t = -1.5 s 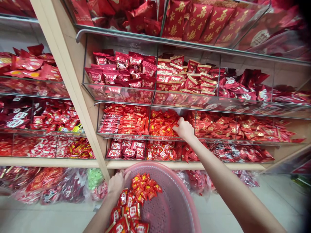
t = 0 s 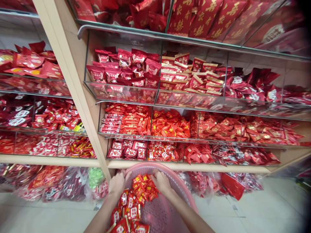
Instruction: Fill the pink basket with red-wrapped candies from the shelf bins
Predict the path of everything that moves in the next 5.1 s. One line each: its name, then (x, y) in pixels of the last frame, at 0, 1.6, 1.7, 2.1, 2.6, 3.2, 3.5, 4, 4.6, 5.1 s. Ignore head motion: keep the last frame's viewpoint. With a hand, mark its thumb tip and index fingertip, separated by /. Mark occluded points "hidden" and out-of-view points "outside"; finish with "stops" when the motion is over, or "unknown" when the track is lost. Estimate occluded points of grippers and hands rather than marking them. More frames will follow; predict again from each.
handful of red-orange candies: (151, 179) (156, 173) hidden hidden hidden hidden hidden hidden hidden hidden
handful of red-orange candies: hidden hidden hidden hidden hidden hidden hidden (175, 126) (161, 157) hidden
right hand: (153, 176)/(154, 174) (162, 167)/(163, 172) unknown

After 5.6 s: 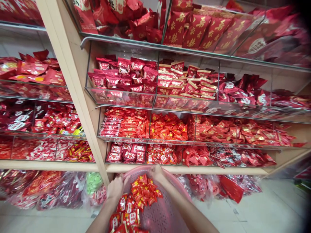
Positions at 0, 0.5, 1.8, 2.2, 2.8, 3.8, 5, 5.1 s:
pink plastic basket: (155, 205) (156, 202) (155, 211) (155, 210) (156, 203) (156, 206) (155, 212) (155, 212)
handful of red-orange candies: hidden (166, 126) (135, 186) (133, 189) hidden hidden hidden hidden
handful of red-orange candies: hidden hidden hidden hidden hidden (165, 128) (138, 183) (136, 185)
right hand: (149, 169)/(149, 175) (166, 122)/(167, 129) (139, 187)/(140, 192) (133, 187)/(131, 185) (150, 144)/(151, 150) (163, 124)/(166, 127) (139, 190)/(141, 194) (139, 186)/(139, 189)

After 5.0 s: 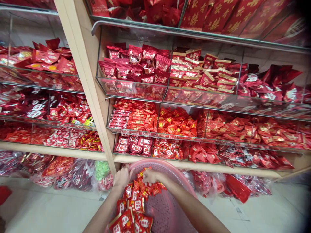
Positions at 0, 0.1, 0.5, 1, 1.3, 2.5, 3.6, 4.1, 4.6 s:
handful of red-orange candies: hidden hidden hidden hidden hidden (174, 119) hidden (145, 172) hidden
right hand: (144, 181)/(146, 184) (144, 176)/(144, 179) (140, 186)/(140, 187) (140, 193)/(138, 191) (143, 182)/(142, 183) (174, 118)/(174, 120) unknown

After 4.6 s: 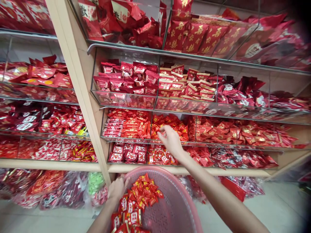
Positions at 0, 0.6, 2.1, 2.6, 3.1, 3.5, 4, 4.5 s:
pink plastic basket: (156, 205) (157, 209) (158, 212) (158, 211) (157, 210) stops
handful of red-orange candies: hidden (163, 127) (157, 186) hidden hidden hidden hidden hidden
right hand: (159, 133)/(159, 133) (161, 129)/(165, 123) (164, 190)/(158, 187) unknown

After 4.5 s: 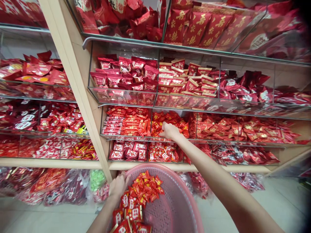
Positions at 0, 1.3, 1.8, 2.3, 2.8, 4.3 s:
handful of red-orange candies: (162, 130) (154, 176) (149, 175) hidden hidden hidden
right hand: (161, 134)/(163, 129) (159, 181)/(155, 174) (155, 176)/(148, 174) (157, 173)/(152, 175) (170, 128)/(168, 125) (163, 151)/(163, 153)

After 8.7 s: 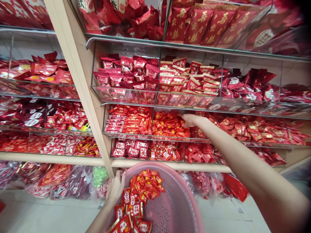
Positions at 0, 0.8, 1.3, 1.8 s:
handful of red-orange candies: (182, 121) (144, 174) (141, 179) hidden
right hand: (185, 127)/(178, 115) (145, 177)/(144, 168) (141, 172)/(140, 166) unknown

